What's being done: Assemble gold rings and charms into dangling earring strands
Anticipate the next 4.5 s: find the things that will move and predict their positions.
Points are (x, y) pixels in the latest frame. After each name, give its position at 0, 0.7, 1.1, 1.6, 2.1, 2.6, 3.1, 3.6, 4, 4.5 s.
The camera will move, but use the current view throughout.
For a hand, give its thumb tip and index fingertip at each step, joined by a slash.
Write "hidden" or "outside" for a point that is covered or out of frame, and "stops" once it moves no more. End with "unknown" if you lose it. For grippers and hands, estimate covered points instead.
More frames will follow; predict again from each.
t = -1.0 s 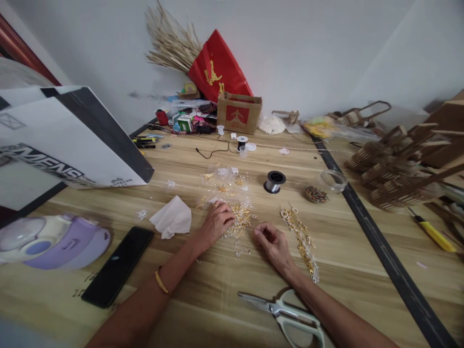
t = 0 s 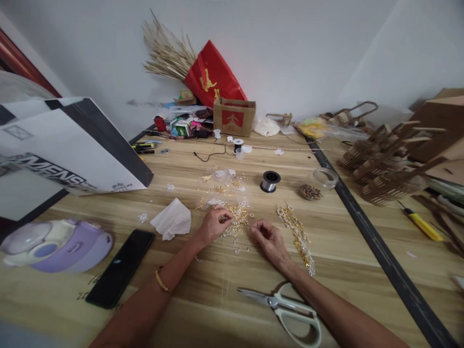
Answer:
small gold charm: (233, 217) (234, 220) (232, 216) (236, 221) (239, 220) (243, 225) stops
left hand: (230, 220)/(233, 221) (232, 221)/(233, 221) (232, 219)/(232, 219) (233, 222)/(233, 222) (240, 224)/(238, 222) (243, 228)/(241, 225) (241, 229)/(239, 226) stops

